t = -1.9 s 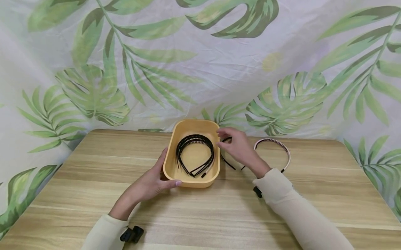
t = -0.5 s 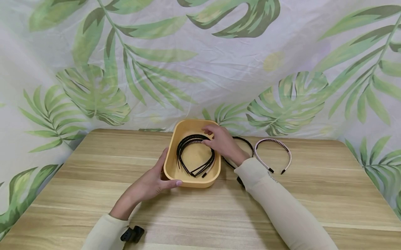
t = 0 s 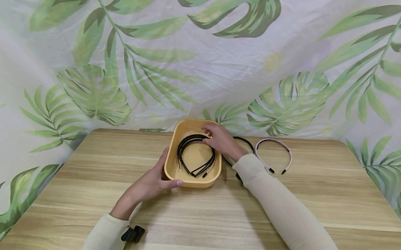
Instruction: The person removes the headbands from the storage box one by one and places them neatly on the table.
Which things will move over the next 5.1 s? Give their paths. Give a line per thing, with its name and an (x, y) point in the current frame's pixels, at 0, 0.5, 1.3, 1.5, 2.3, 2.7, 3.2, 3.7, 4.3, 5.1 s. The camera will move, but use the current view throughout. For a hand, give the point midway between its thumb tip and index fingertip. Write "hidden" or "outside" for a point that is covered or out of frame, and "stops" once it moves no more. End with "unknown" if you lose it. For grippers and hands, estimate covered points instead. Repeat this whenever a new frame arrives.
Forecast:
black toothed headband: (196, 153) (196, 153) (196, 153) (196, 153) (196, 153) (196, 151) (195, 150) (195, 150) (197, 149) (207, 146)
right hand: (195, 134) (195, 135) (196, 135) (196, 135) (194, 135) (193, 134) (193, 134) (193, 133) (194, 130) (204, 126)

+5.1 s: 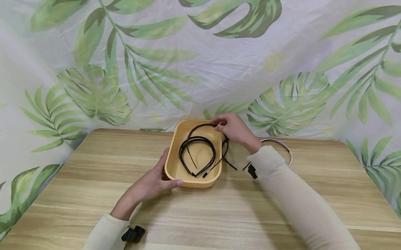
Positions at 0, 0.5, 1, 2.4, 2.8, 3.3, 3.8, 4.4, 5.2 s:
black toothed headband: (207, 147) (217, 146) (230, 147) (267, 159) (278, 160) (293, 161) (308, 161) (313, 161) (314, 162)
right hand: (205, 126) (214, 126) (227, 128) (259, 139) (269, 140) (284, 141) (299, 142) (306, 143) (307, 144)

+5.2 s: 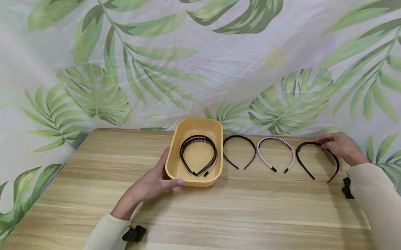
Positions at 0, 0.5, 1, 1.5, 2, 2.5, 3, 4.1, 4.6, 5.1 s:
right hand: (310, 143) (309, 142) (307, 143) (306, 143) (306, 140) (301, 142) (287, 141) (242, 138) (223, 136) (208, 135)

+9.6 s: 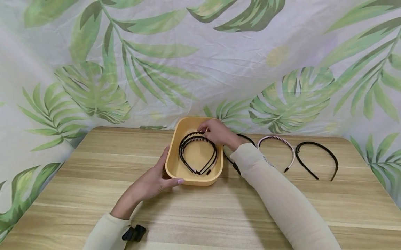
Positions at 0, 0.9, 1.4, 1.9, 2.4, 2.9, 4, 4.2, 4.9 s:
black toothed headband: (197, 151) (197, 151) (196, 149) (196, 145) (198, 148) (209, 151) (240, 171) (242, 176) (245, 190)
right hand: (194, 132) (195, 132) (194, 131) (196, 130) (196, 130) (206, 132) (234, 148) (238, 153) (239, 168)

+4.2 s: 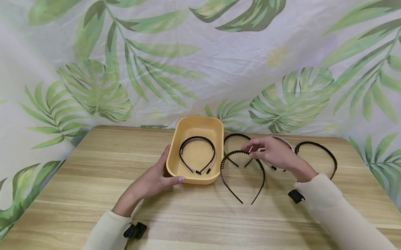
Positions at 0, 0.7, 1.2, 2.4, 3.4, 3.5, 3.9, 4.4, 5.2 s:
black toothed headband: (242, 175) (245, 189) (242, 192) stops
right hand: (238, 152) (239, 167) (237, 169) (236, 171) (236, 168) (235, 166) (231, 157) (221, 149) (202, 141)

